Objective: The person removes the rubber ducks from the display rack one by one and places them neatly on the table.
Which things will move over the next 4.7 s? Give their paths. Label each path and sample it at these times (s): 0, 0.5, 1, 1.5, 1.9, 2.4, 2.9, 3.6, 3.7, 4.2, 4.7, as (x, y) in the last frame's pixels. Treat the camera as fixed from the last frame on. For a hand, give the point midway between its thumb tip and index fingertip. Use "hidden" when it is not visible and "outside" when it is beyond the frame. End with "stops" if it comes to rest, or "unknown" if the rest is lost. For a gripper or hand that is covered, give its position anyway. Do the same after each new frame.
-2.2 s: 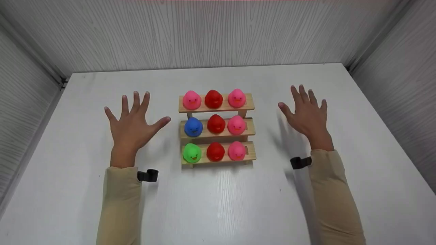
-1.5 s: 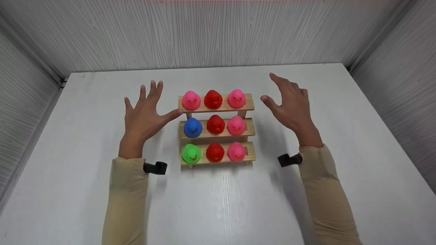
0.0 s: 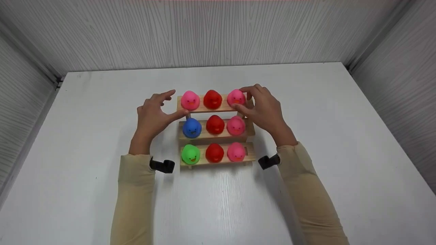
pink rubber duck: (236, 99) (236, 99) (245, 95) (262, 93) (271, 94) (275, 99) (277, 107) (274, 113) (273, 113) (272, 118) (271, 119)
right hand: (234, 96) (235, 96) (244, 92) (261, 90) (271, 91) (275, 97) (277, 105) (274, 111) (274, 112) (273, 115) (272, 116)

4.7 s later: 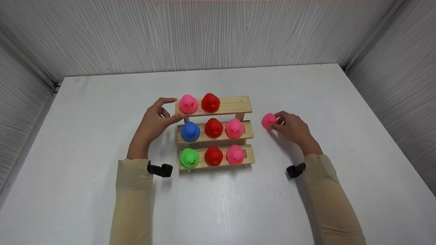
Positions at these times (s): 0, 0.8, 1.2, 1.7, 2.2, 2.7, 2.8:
right hand: (270, 118) (271, 116) (272, 111) (265, 104) (259, 96) (244, 90) (240, 90)

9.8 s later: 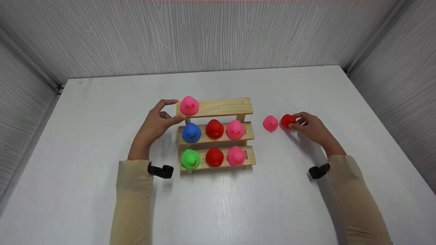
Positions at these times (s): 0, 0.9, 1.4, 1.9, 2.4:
right hand: (288, 119) (285, 121) (288, 116) (279, 109) (263, 101)

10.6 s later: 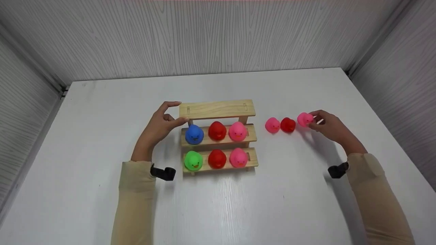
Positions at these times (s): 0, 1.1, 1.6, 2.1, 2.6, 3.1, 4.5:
right hand: (305, 117) (303, 122) (306, 118) (306, 115) (297, 114) (282, 118) (241, 131)

